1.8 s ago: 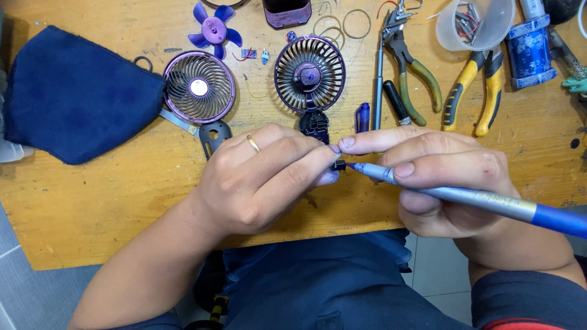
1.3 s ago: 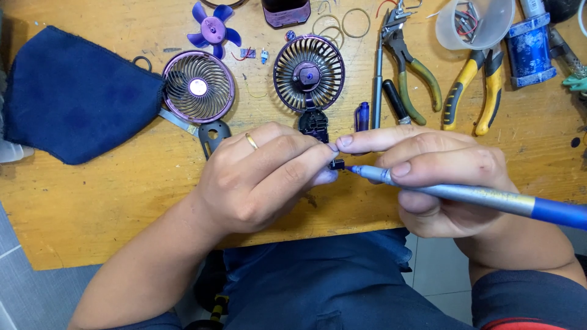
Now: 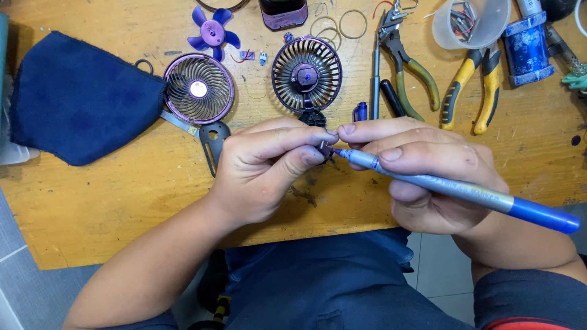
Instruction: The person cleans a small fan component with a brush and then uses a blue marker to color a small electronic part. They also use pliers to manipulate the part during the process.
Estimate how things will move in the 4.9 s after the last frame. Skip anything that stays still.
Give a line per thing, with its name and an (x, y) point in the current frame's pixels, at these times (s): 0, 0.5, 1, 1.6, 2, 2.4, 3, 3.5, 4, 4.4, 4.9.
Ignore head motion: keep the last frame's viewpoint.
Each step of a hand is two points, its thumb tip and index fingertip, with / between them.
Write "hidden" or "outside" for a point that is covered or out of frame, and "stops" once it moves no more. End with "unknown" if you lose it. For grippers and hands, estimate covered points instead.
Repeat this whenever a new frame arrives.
blue and silver marker: (449, 187) (452, 185) (453, 187) (453, 197) (457, 197) (450, 198) (461, 198) (457, 194) (465, 189) stops

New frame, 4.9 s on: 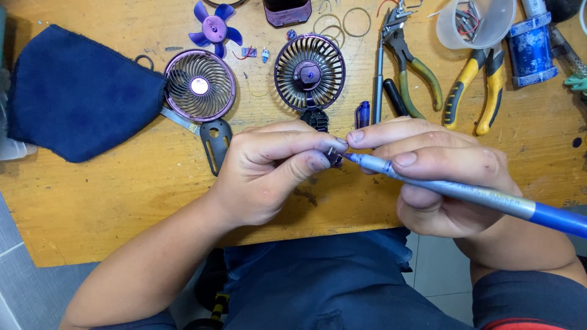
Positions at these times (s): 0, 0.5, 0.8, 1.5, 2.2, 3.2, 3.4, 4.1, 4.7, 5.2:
blue and silver marker: (471, 192) (472, 193) (485, 180) (469, 178) (460, 171) (401, 165) (397, 172) (480, 174) (457, 210) (455, 211)
left hand: (323, 160)/(335, 144) (323, 162)/(338, 145) (327, 161)/(337, 142) (324, 157)/(337, 139) (327, 153)/(335, 137) (331, 159)/(340, 137) (336, 170)/(338, 133) (333, 168)/(331, 147) (336, 166)/(331, 145) (331, 167)/(332, 150)
right hand: (405, 195)/(398, 167) (407, 195)/(396, 166) (428, 185)/(416, 153) (413, 186)/(393, 159) (416, 160)/(421, 143) (346, 159)/(373, 148) (350, 165)/(371, 161) (426, 173)/(407, 135) (392, 198)/(387, 169) (394, 201)/(389, 171)

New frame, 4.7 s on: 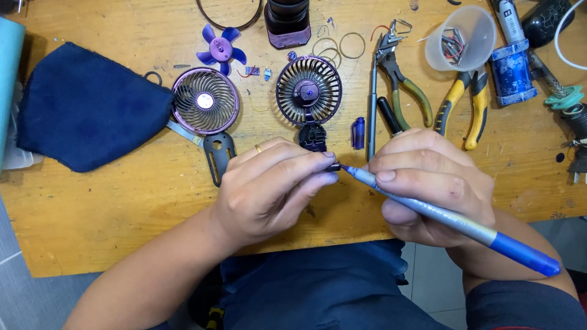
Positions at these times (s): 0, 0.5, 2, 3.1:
blue and silver marker: (445, 216) (444, 217) (459, 214) (456, 215)

